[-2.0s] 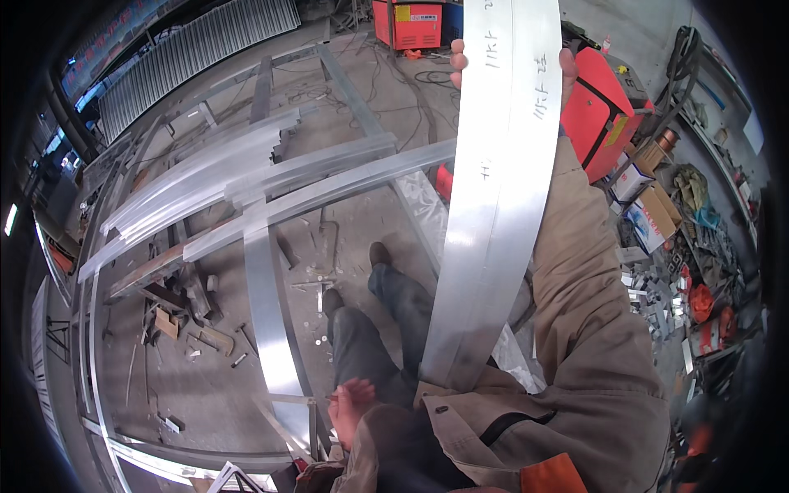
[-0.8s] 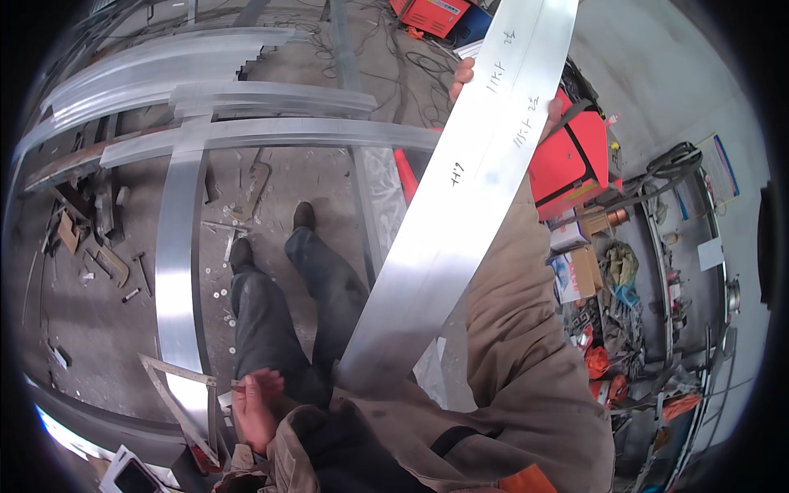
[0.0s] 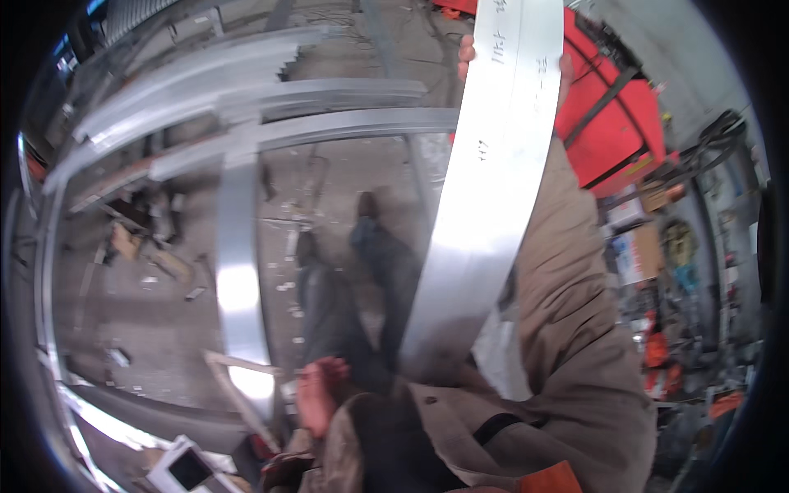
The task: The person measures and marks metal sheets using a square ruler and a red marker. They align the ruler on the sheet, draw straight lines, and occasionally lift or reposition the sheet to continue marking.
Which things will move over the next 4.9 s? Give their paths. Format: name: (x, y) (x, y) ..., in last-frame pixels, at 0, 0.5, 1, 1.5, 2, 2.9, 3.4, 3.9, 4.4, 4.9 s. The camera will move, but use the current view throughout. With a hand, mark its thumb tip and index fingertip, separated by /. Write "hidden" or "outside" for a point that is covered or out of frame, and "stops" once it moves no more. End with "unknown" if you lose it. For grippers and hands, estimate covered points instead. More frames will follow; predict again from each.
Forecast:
pair of wide aluminum strips: (497, 173) (381, 159) (355, 148) (510, 36) (248, 146) (339, 223) stops
long aluminum profile: (314, 123) (314, 123) (314, 123) (314, 123) (314, 123) (314, 123) (308, 121) outside hidden hidden
long aluminum profile: (314, 136) (314, 136) (314, 136) (314, 136) (314, 136) (314, 136) (310, 131) outside hidden hidden
left hand: (310, 362)/(329, 360) (312, 367)/(332, 359) (313, 365)/(333, 357) (323, 358)/(344, 352) (323, 364)/(342, 356) (329, 360)/(347, 357) (320, 353)/(341, 351) (321, 355)/(342, 354) (322, 353)/(342, 352) (319, 349)/(337, 348)
right hand: (568, 53)/(466, 34) (408, 15)/(318, 23) (360, 7)/(272, 30) unknown

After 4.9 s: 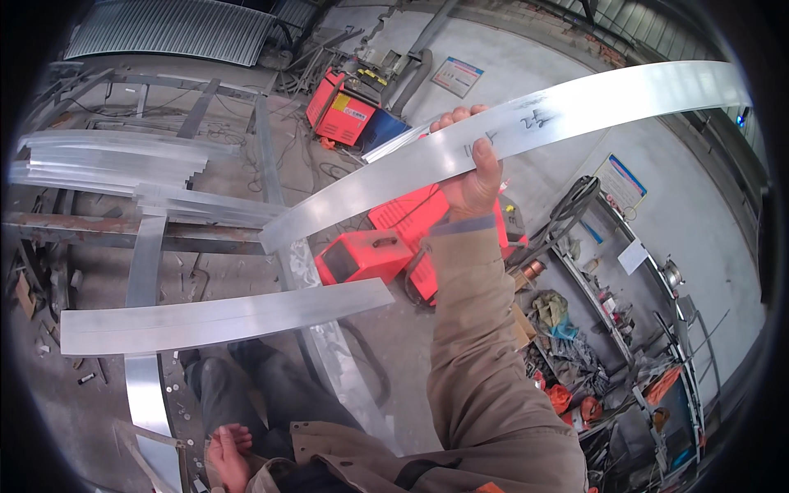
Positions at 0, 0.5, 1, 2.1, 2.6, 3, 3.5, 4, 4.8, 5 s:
long aluminum profile: (505, 131) (514, 141) (566, 150) (511, 136) (440, 225) (367, 213) (213, 222) (186, 265) stops
long aluminum profile: (463, 122) (513, 162) (521, 163) (457, 173) (470, 235) (428, 200) (230, 232) (202, 280) stops
red marking pencil: hidden (253, 366) (365, 200) (343, 198) (418, 238) (363, 274) (258, 405) (264, 399) stops
left hand: (217, 425)/(233, 427) (278, 356)/(272, 351) (391, 241)/(372, 177) (389, 230)/(361, 192) (437, 265)/(398, 230) (385, 283)/(353, 241) (262, 404)/(254, 405) (264, 396)/(256, 399) stops
right hand: (481, 143)/(476, 109) (519, 174)/(483, 111) (562, 177)/(499, 121) (539, 179)/(487, 132) (556, 192)/(510, 148) unknown

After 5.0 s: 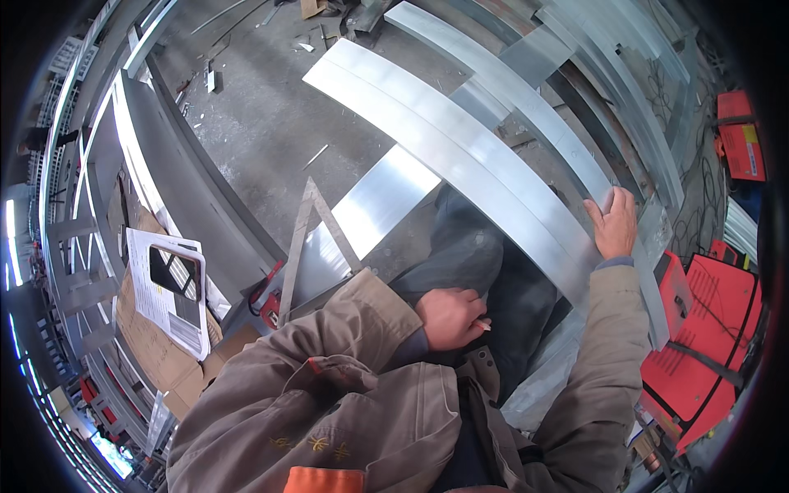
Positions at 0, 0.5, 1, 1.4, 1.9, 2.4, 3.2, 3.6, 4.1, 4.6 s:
pair of wide aluminum strips: (471, 154) (471, 154) (474, 207) (472, 203) (479, 202) (483, 204) (549, 258) (540, 235) (536, 251) (514, 234)
long aluminum profile: (552, 123) (533, 135) (517, 176) (517, 176) (517, 176) (517, 176) (586, 246) (574, 220) (569, 228) (546, 206)
red marking pencil: (482, 324) (482, 320) (479, 320) (478, 318) (481, 318) (480, 324) (420, 207) (391, 165) (402, 178) (440, 213)
left hand: (484, 325)/(475, 316) (481, 323)/(474, 312) (472, 322)/(469, 313) (473, 321)/(470, 312) (475, 321)/(471, 312) (472, 324)/(470, 315) (445, 212)/(431, 227) (411, 165)/(409, 181) (417, 181)/(411, 196) (455, 222)/(445, 236)
right hand: (586, 201)/(614, 188) (569, 243)/(606, 225) (501, 289)/(541, 270) (504, 281)/(540, 267) (509, 275)/(533, 266) (508, 271)/(532, 269) (575, 328)/(575, 334) (577, 331)/(575, 336) (577, 331)/(576, 335) (569, 333)/(569, 333)

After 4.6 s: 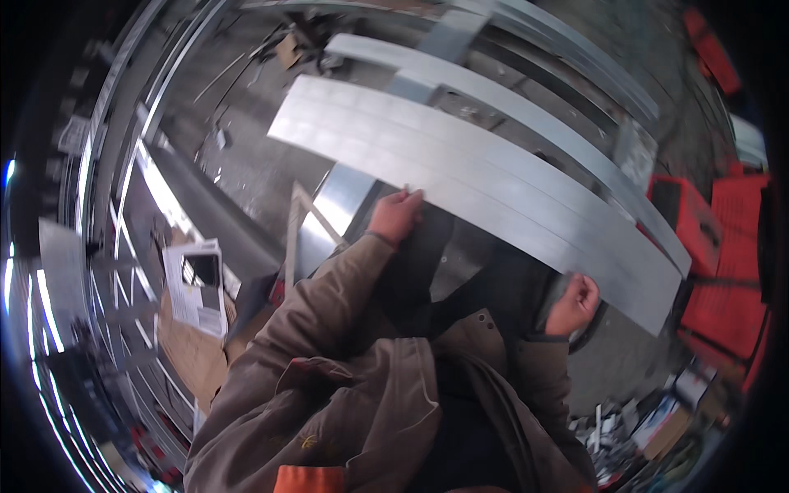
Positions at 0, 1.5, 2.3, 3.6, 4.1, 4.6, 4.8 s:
pair of wide aluminum strips: (481, 191) (431, 176) stops
long aluminum profile: (496, 154) (454, 139) stops
long aluminum profile: (524, 111) (605, 131) (610, 126) (524, 72) stops
metal triangle square ruler: (311, 234) (311, 234) (311, 234) (311, 234) (311, 234) (320, 243) (309, 253)
red marking pencil: (406, 191) (421, 281) (423, 281) (385, 245) (367, 267) (397, 262) (411, 257)
left hand: (419, 194)/(418, 211) (437, 283)/(433, 281) (437, 283)/(434, 280) (384, 246)/(412, 248) (352, 308)/(348, 282) (340, 279)/(331, 272) (330, 276)/(321, 273)
right hand: (576, 275)/(578, 276) (576, 118)/(574, 107) (579, 109)/(578, 102) (441, 232)/(445, 222) (370, 281)/(368, 284) (380, 272)/(393, 280) (392, 265)/(403, 274)

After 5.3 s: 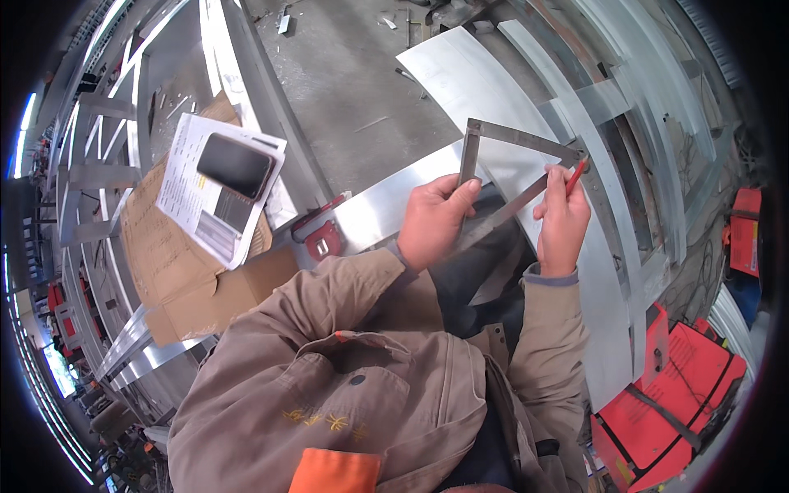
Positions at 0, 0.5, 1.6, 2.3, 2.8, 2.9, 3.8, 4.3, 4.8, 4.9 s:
metal triangle square ruler: (508, 173) (481, 121) (462, 108) stops
red marking pencil: (576, 176) (531, 71) (501, 68) (501, 70) (502, 72) (501, 71) (491, 74) (491, 73) (491, 57) (488, 53)
left hand: (474, 182)/(474, 194) (459, 131)/(459, 138) (443, 122)/(439, 131) (446, 124)/(439, 133) stops
right hand: (557, 167)/(543, 166) (516, 76)/(517, 88) (486, 70)/(495, 71) (486, 73)/(496, 70) (485, 73)/(495, 72) (485, 73)/(495, 72) (480, 80)/(490, 77) (480, 81)/(489, 76) (488, 65)/(495, 57) (490, 61)/(491, 53)

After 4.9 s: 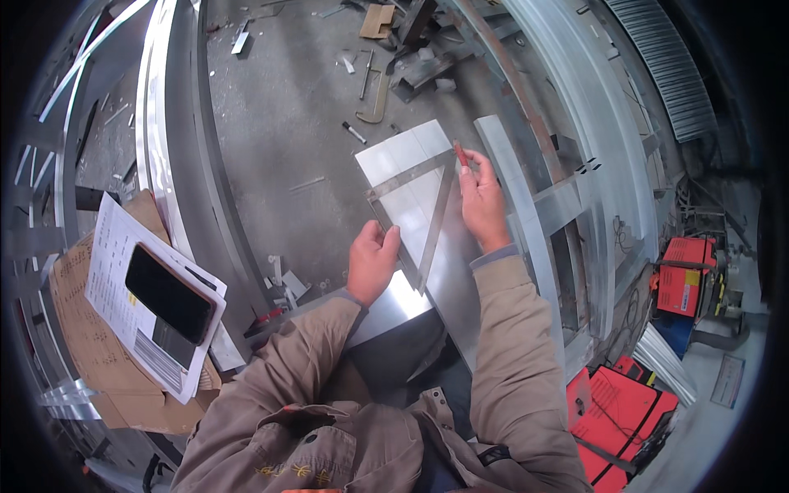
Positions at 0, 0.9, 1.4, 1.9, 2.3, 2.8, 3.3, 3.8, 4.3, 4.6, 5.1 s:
red marking pencil: (461, 155) (447, 140) (417, 152) (414, 154) (427, 148) (426, 145) (459, 133) (481, 155) (485, 196) stops
left hand: (396, 228)/(387, 244) (403, 231)/(390, 247) (405, 231)/(391, 248) (405, 233)/(392, 249) (405, 232)/(391, 249) (404, 232)/(392, 249) (404, 233)/(392, 249) (404, 237)/(393, 256) stops
right hand: (461, 168)/(463, 155) (451, 138)/(444, 136) (415, 137)/(413, 151) (412, 143)/(413, 152) (422, 139)/(424, 148) (420, 135)/(423, 143) (456, 121)/(458, 129) (495, 145)/(485, 151) (504, 195)/(492, 192) stops

